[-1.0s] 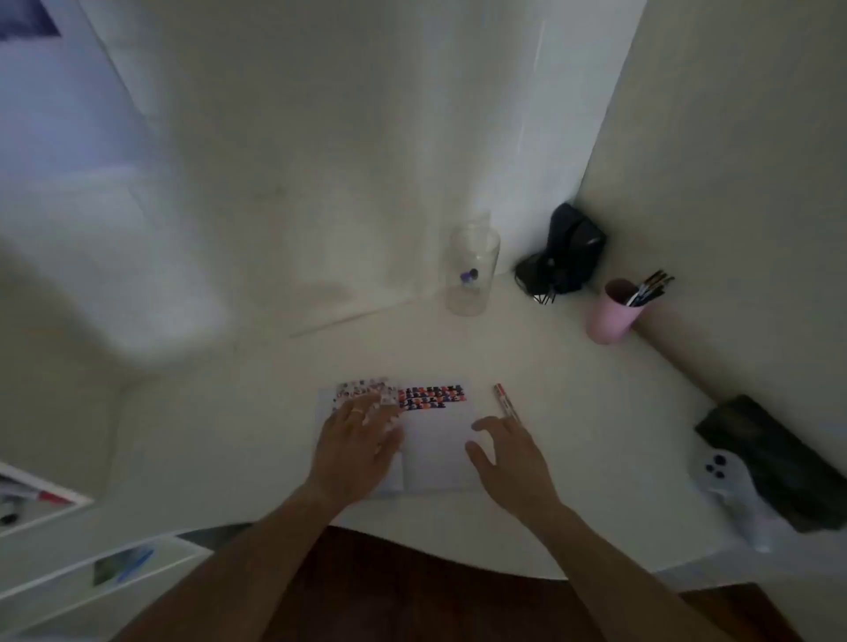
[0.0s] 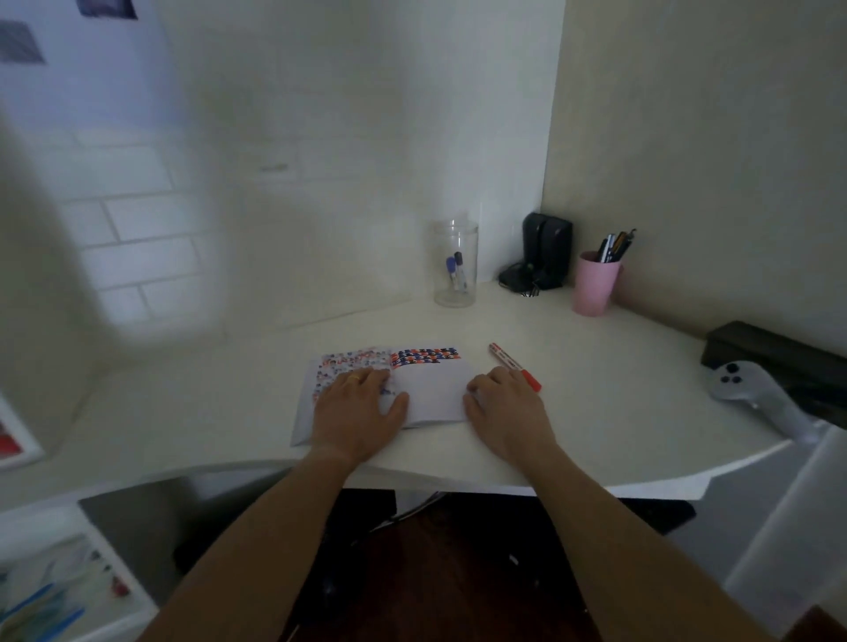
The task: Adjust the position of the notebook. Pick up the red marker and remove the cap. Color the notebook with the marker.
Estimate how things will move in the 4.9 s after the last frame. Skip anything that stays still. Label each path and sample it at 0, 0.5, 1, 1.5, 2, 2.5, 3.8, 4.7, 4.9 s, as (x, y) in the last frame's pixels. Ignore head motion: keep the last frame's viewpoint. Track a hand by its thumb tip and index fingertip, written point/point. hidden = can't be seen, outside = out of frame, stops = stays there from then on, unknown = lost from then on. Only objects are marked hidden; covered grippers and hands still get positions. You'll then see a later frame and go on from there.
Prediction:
open lined notebook with colored pattern: (394, 390) (394, 384) (396, 381) (389, 363) stops
red marker with white barrel: (513, 367) (513, 367) (486, 336) (445, 329) (457, 324) (490, 307) (484, 345) stops
red marker cap: (532, 381) (532, 381) (472, 360) (419, 341) (411, 326) (396, 306) (408, 348) stops
left hand: (403, 398)/(384, 385) (407, 392)/(403, 372) (416, 368)/(399, 363) (410, 312)/(408, 323) (420, 330)/(416, 331) (397, 310)/(393, 324) (416, 352)/(422, 351) stops
right hand: (471, 392)/(475, 391) (469, 386)/(467, 383) (498, 345)/(483, 323) (432, 322)/(433, 323) (430, 314)/(427, 326) (468, 299)/(460, 303) (448, 348)/(449, 351) stops

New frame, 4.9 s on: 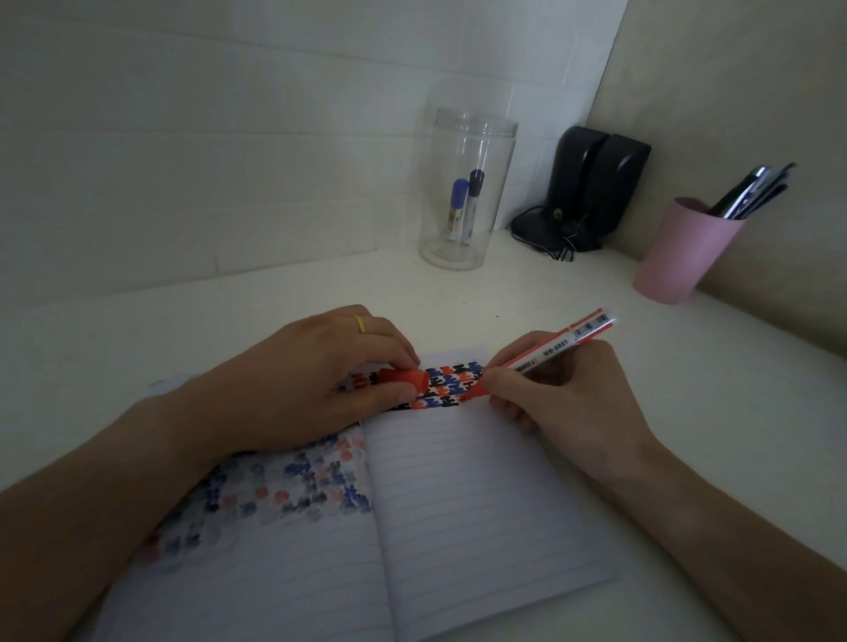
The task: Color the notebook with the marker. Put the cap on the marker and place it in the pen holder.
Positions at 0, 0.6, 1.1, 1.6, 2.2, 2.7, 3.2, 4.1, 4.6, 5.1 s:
red marker with white barrel: (539, 356) (560, 337) (549, 335) (524, 330) (499, 348) (505, 359) (464, 356) (477, 241) (498, 29) (468, 173)
red marker cap: (402, 381) (404, 381) (396, 334) (401, 330) (421, 344) (428, 361) (426, 323) (457, 204) outside (472, 137)
left hand: (417, 386)/(423, 375) (421, 385)/(427, 374) (405, 346)/(411, 325) (406, 339)/(412, 319) (417, 364)/(422, 328) (431, 370)/(423, 344) (409, 331)/(427, 292) (409, 355)/(396, 376) stops
right hand: (487, 377)/(486, 381) (502, 351)/(499, 351) (537, 326)/(508, 330) (527, 336)/(502, 322) (506, 362)/(490, 343) (511, 361)/(487, 365) (478, 374)/(468, 376) (473, 229)/(468, 180) (521, 22)/outside (490, 99)/(476, 88)

